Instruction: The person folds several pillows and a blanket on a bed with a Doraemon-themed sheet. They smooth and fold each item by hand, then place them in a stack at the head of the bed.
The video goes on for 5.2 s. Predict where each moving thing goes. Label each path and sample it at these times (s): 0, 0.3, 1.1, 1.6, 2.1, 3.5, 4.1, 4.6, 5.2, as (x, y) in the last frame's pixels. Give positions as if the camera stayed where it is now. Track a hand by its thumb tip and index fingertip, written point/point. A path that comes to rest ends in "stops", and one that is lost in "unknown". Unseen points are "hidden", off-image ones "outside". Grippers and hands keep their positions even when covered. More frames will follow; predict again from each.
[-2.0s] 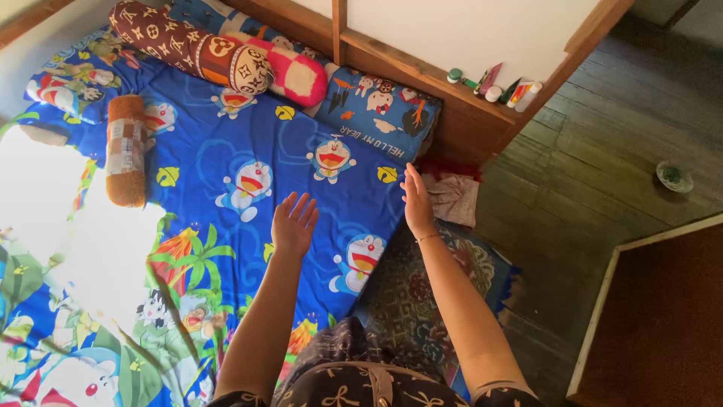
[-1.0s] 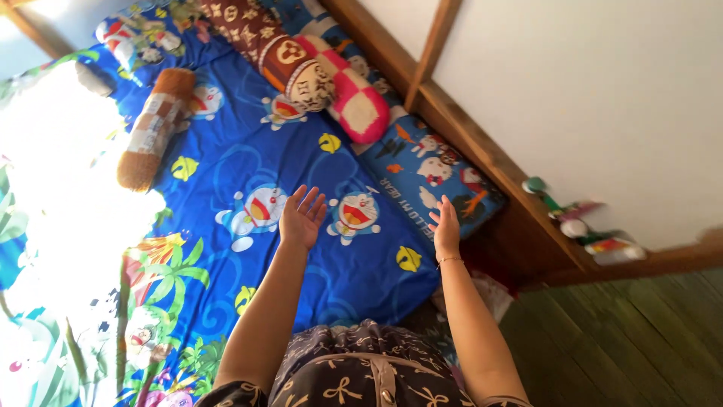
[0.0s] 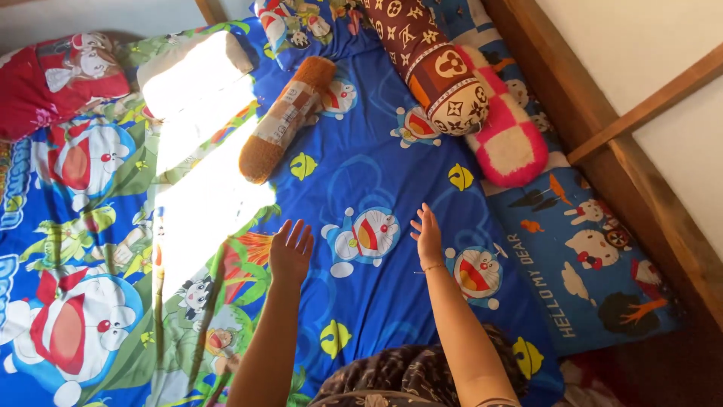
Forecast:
brown monogram bolster: (423, 57) (423, 57) (405, 45) (399, 49) (390, 54) (396, 112) (301, 265) (254, 290) (255, 288)
left hand: (282, 230)/(289, 220) (321, 221)/(328, 211) (414, 125)/(408, 118) (412, 139)/(407, 117) (416, 193)/(405, 173) (359, 210)/(351, 209) (191, 396)/(192, 381) (211, 346)/(212, 348) (175, 402)/outside
right hand: (428, 211)/(423, 204) (451, 191)/(447, 188) (417, 129)/(430, 119) (416, 136)/(423, 128) (412, 145)/(412, 147) (373, 192)/(377, 196) (299, 271)/(290, 255) (266, 298)/(257, 281) (330, 215)/(334, 201)

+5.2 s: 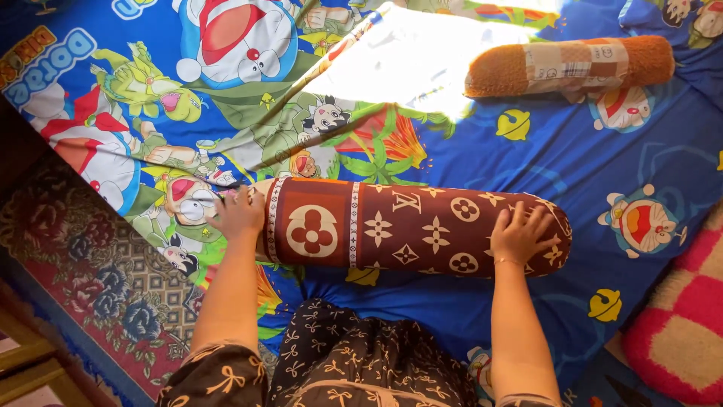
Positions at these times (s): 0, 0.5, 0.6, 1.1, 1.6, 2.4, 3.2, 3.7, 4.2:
left hand: (261, 194)/(246, 183) (367, 193)/(360, 180) (342, 192)/(334, 177) (315, 196)/(296, 184) (390, 228)/(387, 204) (366, 208)/(354, 188) (329, 190)/(313, 180) (374, 199)/(366, 184) (331, 202)/(315, 187)
right hand: (500, 209)/(518, 201) (401, 207)/(405, 188) (438, 209)/(445, 190) (492, 208)/(510, 200) (410, 232)/(412, 208) (429, 206)/(439, 189) (491, 201)/(500, 192) (452, 198)/(452, 188) (514, 211)/(532, 201)

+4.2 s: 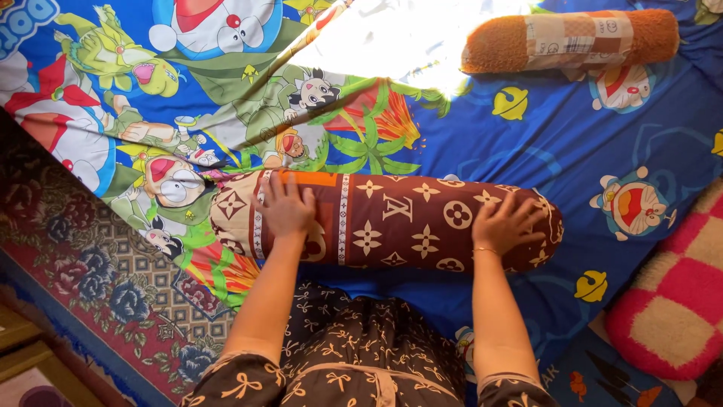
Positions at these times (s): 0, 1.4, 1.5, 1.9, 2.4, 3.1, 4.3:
brown monogram bolster: (387, 222) (379, 197) (377, 191) (372, 192) (355, 212) outside outside
left hand: (306, 191)/(288, 174) (351, 198)/(360, 164) (354, 195)/(357, 153) (353, 189)/(335, 149) (336, 229)/(324, 211) outside outside
right hand: (493, 205)/(512, 195) (386, 222)/(414, 195) (387, 210)/(415, 182) (385, 204)/(412, 176) (379, 245)/(405, 222) outside outside

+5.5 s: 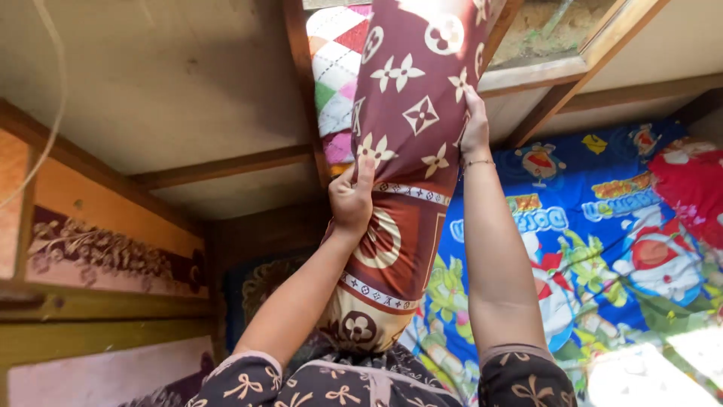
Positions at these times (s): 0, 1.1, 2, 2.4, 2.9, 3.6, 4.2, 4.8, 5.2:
brown monogram bolster: (404, 153) (430, 111) (442, 111) (442, 110) (425, 116) (425, 116) (425, 116) hidden hidden
left hand: (369, 166)/(379, 173) (425, 100)/(426, 93) (403, 127)/(388, 94) (384, 138)/(379, 114) (365, 201)/(359, 177) (388, 310)/(393, 296) outside outside outside
right hand: (472, 93)/(455, 81) (432, 106)/(443, 88) (423, 135)/(417, 104) (417, 149)/(418, 119) (425, 225)/(435, 193) (443, 356)/(473, 332) outside outside outside

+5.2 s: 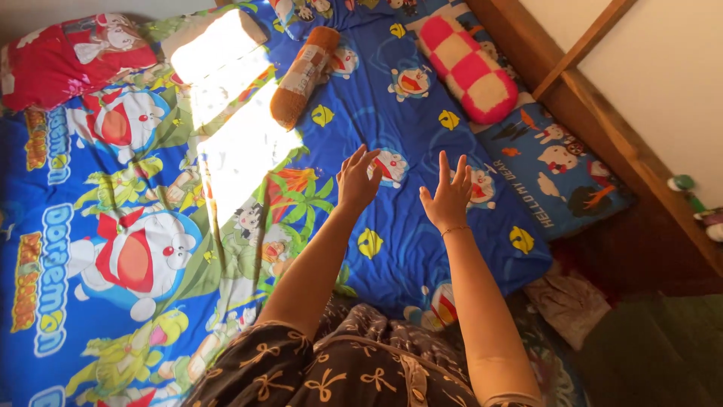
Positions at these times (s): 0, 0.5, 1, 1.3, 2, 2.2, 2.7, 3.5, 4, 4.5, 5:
furry orange-brown checkered bolster: (305, 77) (305, 77) (305, 77) (305, 77) (305, 77) (305, 77) (303, 63) (264, 45) stops
blue Doraemon pillow: (328, 9) (328, 9) (328, 9) (328, 9) (328, 9) (328, 9) (328, 9) (328, 9) (328, 9) (343, 16) (351, 13)
left hand: (378, 171)/(377, 154) (262, 130)/(255, 119) (255, 99)/(246, 84) (286, 86)/(277, 66) (330, 85)/(321, 69) (331, 83)/(324, 68) (320, 56)/(311, 40) (273, 47)/(259, 28) (302, 26)/(295, 36) (303, 28)/(299, 39) (315, 38)/(316, 43)
right hand: (422, 189)/(444, 153) (308, 141)/(314, 106) (287, 104)/(292, 67) (313, 85)/(324, 53) (340, 89)/(346, 65) (342, 91)/(347, 71) (334, 87)/(343, 73) (336, 76)/(347, 64) stops

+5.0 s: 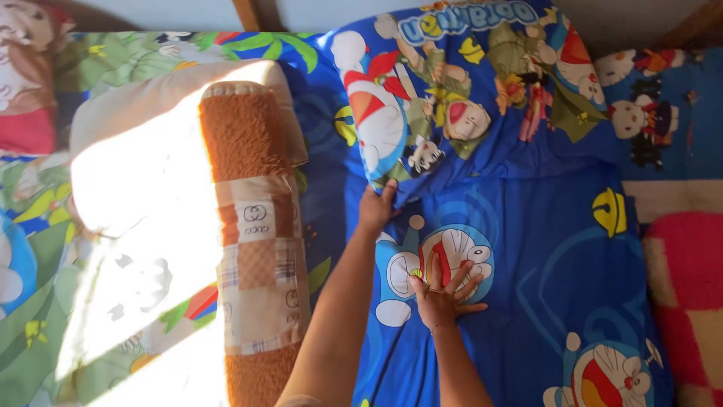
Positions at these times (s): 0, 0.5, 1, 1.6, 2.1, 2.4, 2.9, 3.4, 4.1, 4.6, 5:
blue Doraemon pillow: (469, 96) (446, 178) (428, 318) outside outside outside outside outside outside outside outside
left hand: (394, 182)/(391, 182) (371, 282)/(367, 278) outside outside outside outside outside outside outside outside outside
right hand: (410, 277)/(436, 255) (385, 301)/(429, 270) (452, 344)/(495, 335) outside/(399, 372) outside outside outside outside outside outside outside

